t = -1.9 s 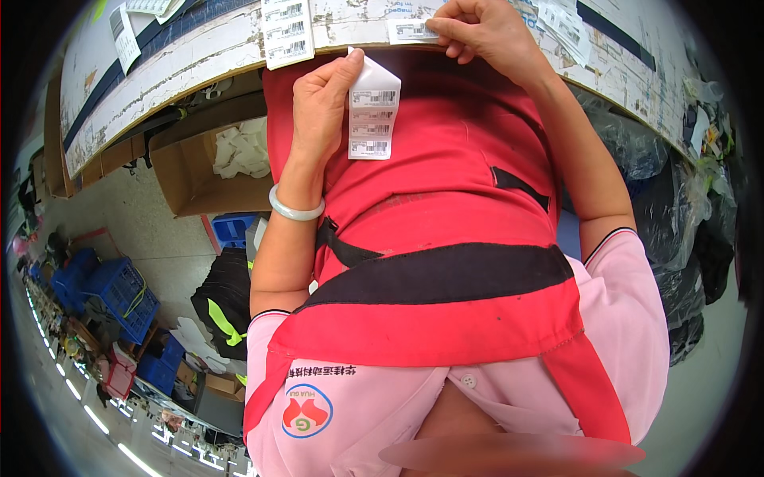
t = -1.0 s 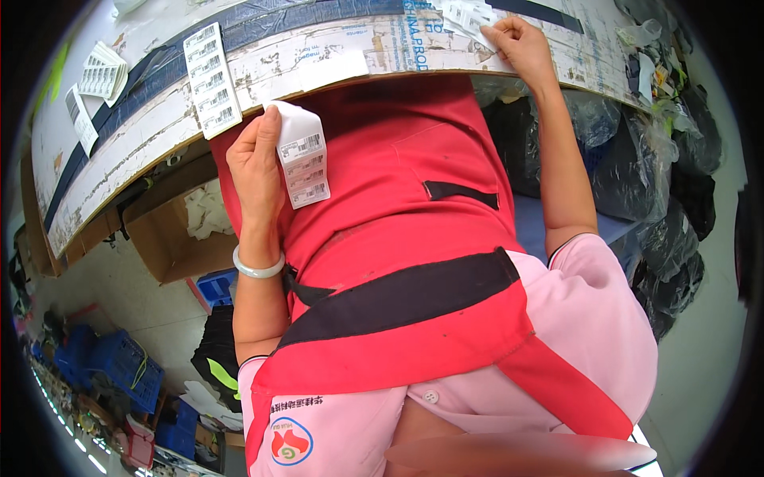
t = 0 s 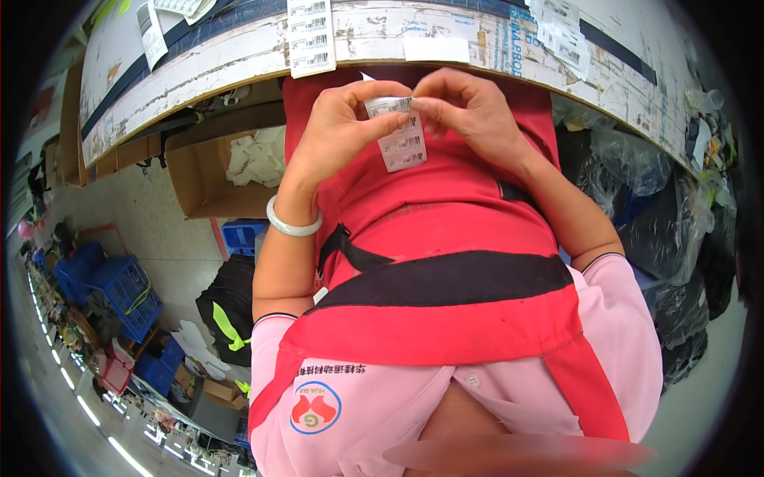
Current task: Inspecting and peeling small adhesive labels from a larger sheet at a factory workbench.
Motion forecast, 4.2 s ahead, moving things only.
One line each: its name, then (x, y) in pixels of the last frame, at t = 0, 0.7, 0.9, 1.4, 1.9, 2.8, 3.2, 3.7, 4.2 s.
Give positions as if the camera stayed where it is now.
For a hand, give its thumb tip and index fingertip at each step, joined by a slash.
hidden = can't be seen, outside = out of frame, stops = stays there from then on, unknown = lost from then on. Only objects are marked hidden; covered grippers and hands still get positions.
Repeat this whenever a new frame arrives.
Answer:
barcode label backing strip: (398, 131) (398, 123) (395, 123) (396, 124) (395, 125) (401, 118) (404, 118) (413, 126) (400, 126)
small barcode label: (389, 107) (440, 46) (433, 47) (429, 49) (426, 48) (573, 48) hidden hidden hidden
small barcode label: hidden hidden hidden hidden hidden hidden (400, 103) (427, 63) (428, 48)
left hand: (406, 118)/(408, 95) (396, 86)/(413, 97) (389, 78)/(407, 91) (391, 80)/(408, 91) (392, 78)/(408, 89) (383, 95)/(393, 77) (399, 111)/(404, 93) (382, 93)/(409, 106) (381, 88)/(403, 98)
right hand: (419, 106)/(415, 107) (459, 42)/(456, 43) (450, 38)/(449, 42) (449, 40)/(449, 47) (446, 40)/(447, 48) (567, 54)/(581, 50) (421, 113)/(421, 118) (445, 61)/(441, 59) (449, 39)/(448, 45)

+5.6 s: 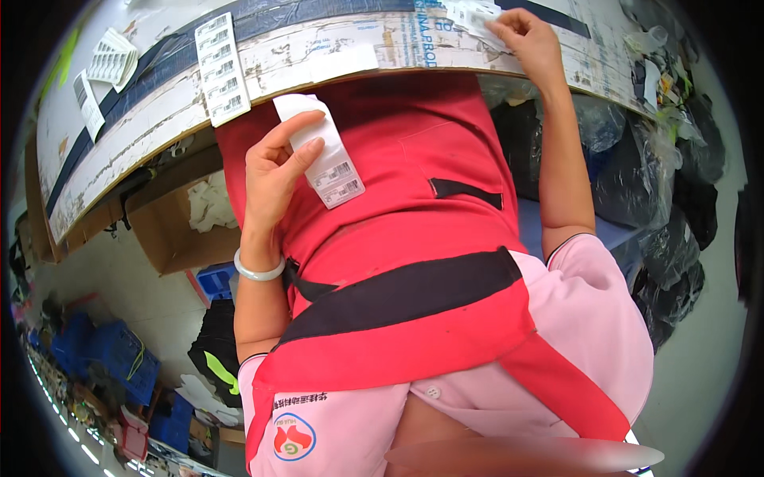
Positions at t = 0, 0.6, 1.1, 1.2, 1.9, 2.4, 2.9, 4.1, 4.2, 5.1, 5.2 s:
barcode label backing strip: (322, 150) (312, 127) (318, 125) (326, 155) (325, 150) (326, 152) (326, 151) (299, 124) (314, 136) stops
small barcode label: hidden (325, 123) (337, 88) (348, 64) (337, 60) (335, 62) (410, 27) hidden hidden hidden hidden
small barcode label: hidden hidden hidden hidden hidden hidden hidden (339, 126) (343, 87) (347, 38) (349, 40)
left hand: (311, 137)/(320, 120) (324, 141)/(334, 134) (303, 131)/(331, 146) (291, 123)/(330, 139) (304, 123)/(328, 130) (307, 124)/(331, 130) (330, 150)/(336, 134) (327, 142)/(338, 145) (307, 133)/(333, 142) (315, 131)/(333, 135) (317, 133)/(335, 135)
right hand: (484, 24)/(486, 23) (345, 129)/(346, 134) (357, 80)/(354, 82) (364, 54)/(362, 55) (356, 47)/(358, 52) (352, 50)/(356, 56) (435, 18)/(435, 28) (352, 109)/(347, 108) (360, 79)/(360, 79) (369, 26)/(371, 32) (369, 29)/(371, 34)

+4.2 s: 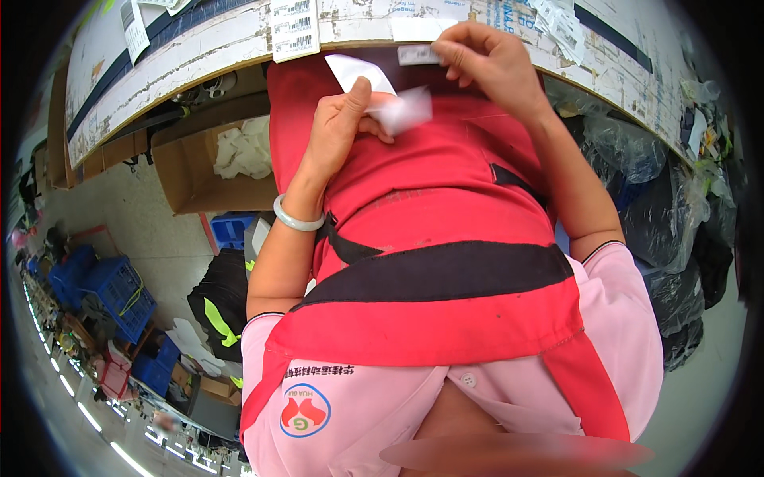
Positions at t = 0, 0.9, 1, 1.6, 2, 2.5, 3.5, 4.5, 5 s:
barcode label backing strip: (380, 95) (377, 98) (377, 99) (379, 100) (366, 108) (255, 151) hidden hidden hidden
small barcode label: (419, 54) (434, 8) (435, 10) (424, 25) hidden hidden hidden (396, 25) outside
small white paper scrap: hidden hidden hidden hidden hidden hidden hidden (397, 89) (237, 164)
left hand: (374, 89)/(396, 106) (381, 90)/(397, 100) (383, 92)/(399, 100) (385, 93)/(399, 100) (374, 108)/(386, 109) (240, 147)/(249, 138) (252, 122)/(245, 108) (386, 99)/(392, 94) (236, 173)/(236, 172)
right hand: (439, 50)/(438, 51) (459, 3)/(458, 9) (459, 5)/(458, 11) (445, 14)/(447, 21) (456, 35)/outside (453, 41)/outside (471, 50)/outside (425, 96)/(421, 39) (479, 33)/outside

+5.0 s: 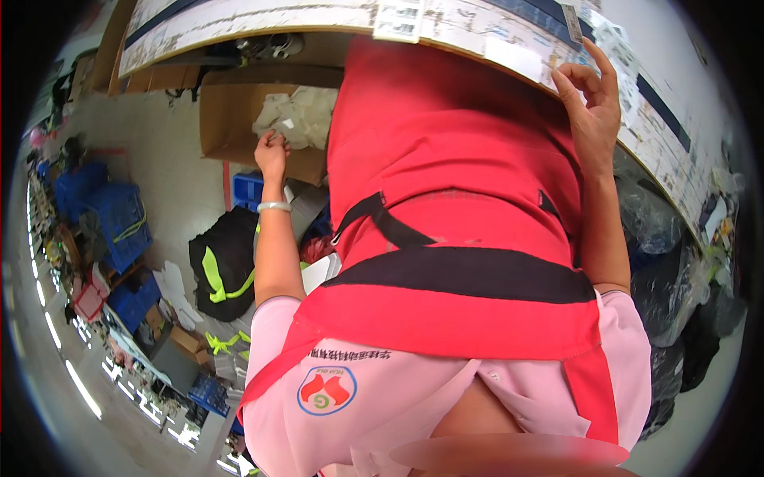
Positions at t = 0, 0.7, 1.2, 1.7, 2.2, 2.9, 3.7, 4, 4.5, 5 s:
small barcode label: (572, 23) (527, 25) (515, 21) hidden hidden hidden hidden hidden (516, 54) (509, 53)
left hand: (282, 133)/(281, 132) (491, 73)/(509, 34) (489, 65)/(507, 37) (489, 66)/(508, 36) (465, 61)/(490, 24) (461, 54)/(483, 29) (469, 57)/(495, 34) (468, 57)/(494, 34) (470, 57)/(495, 32) (467, 56)/(490, 29)
right hand: (556, 77)/(578, 42) (523, 87)/(540, 31) (524, 79)/(539, 28) (531, 83)/(551, 32) (553, 80)/(566, 45) (557, 46)/(554, 32) (557, 52)/(557, 34) (557, 53)/(558, 36) (536, 53)/(534, 58) unknown

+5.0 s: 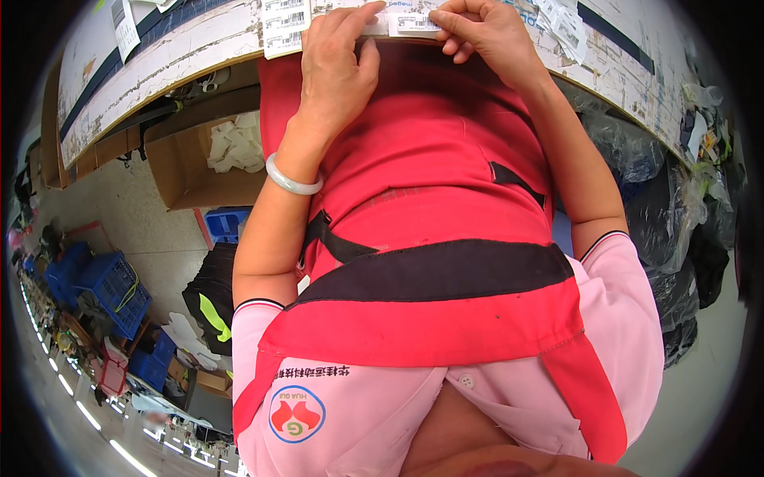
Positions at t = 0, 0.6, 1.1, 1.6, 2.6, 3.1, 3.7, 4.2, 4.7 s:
barcode label backing strip: (285, 16) (285, 16) (285, 16) (285, 16) (294, 102) (338, 126) (345, 133) (366, 114) (355, 115)
small barcode label: (419, 20) (411, 22) (455, 7) (566, 21) hidden hidden hidden hidden hidden
small barcode label: hidden hidden hidden hidden hidden (342, 75) (353, 93) (379, 59) (418, 24)

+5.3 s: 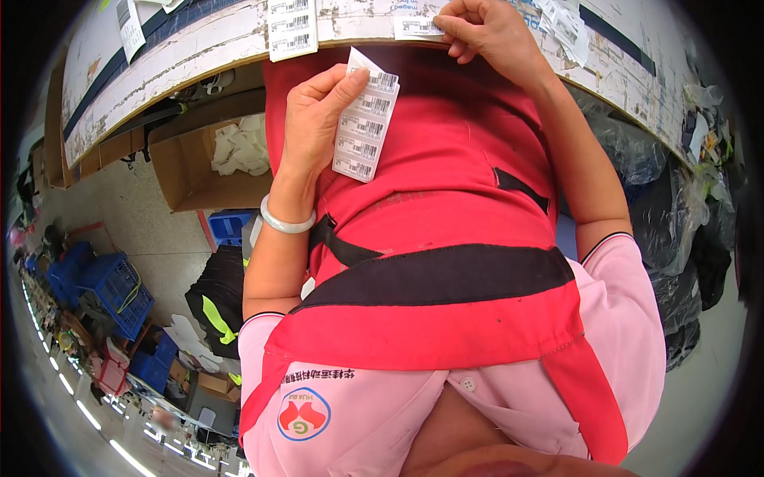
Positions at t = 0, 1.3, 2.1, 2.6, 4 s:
barcode label backing strip: (364, 119) (360, 120) (380, 111) (370, 113) (377, 114)
small barcode label: (420, 26) (526, 4) hidden hidden hidden
small barcode label: hidden hidden (389, 69) (430, 24) (433, 22)
left hand: (362, 74)/(373, 74) (350, 76)/(364, 76) (381, 69)/(385, 69) (344, 51)/(364, 61) (356, 52)/(376, 58)
right hand: (443, 18)/(444, 27) (552, 12)/(546, 15) (414, 72)/(413, 69) (452, 18)/(449, 23) (461, 14)/(461, 27)

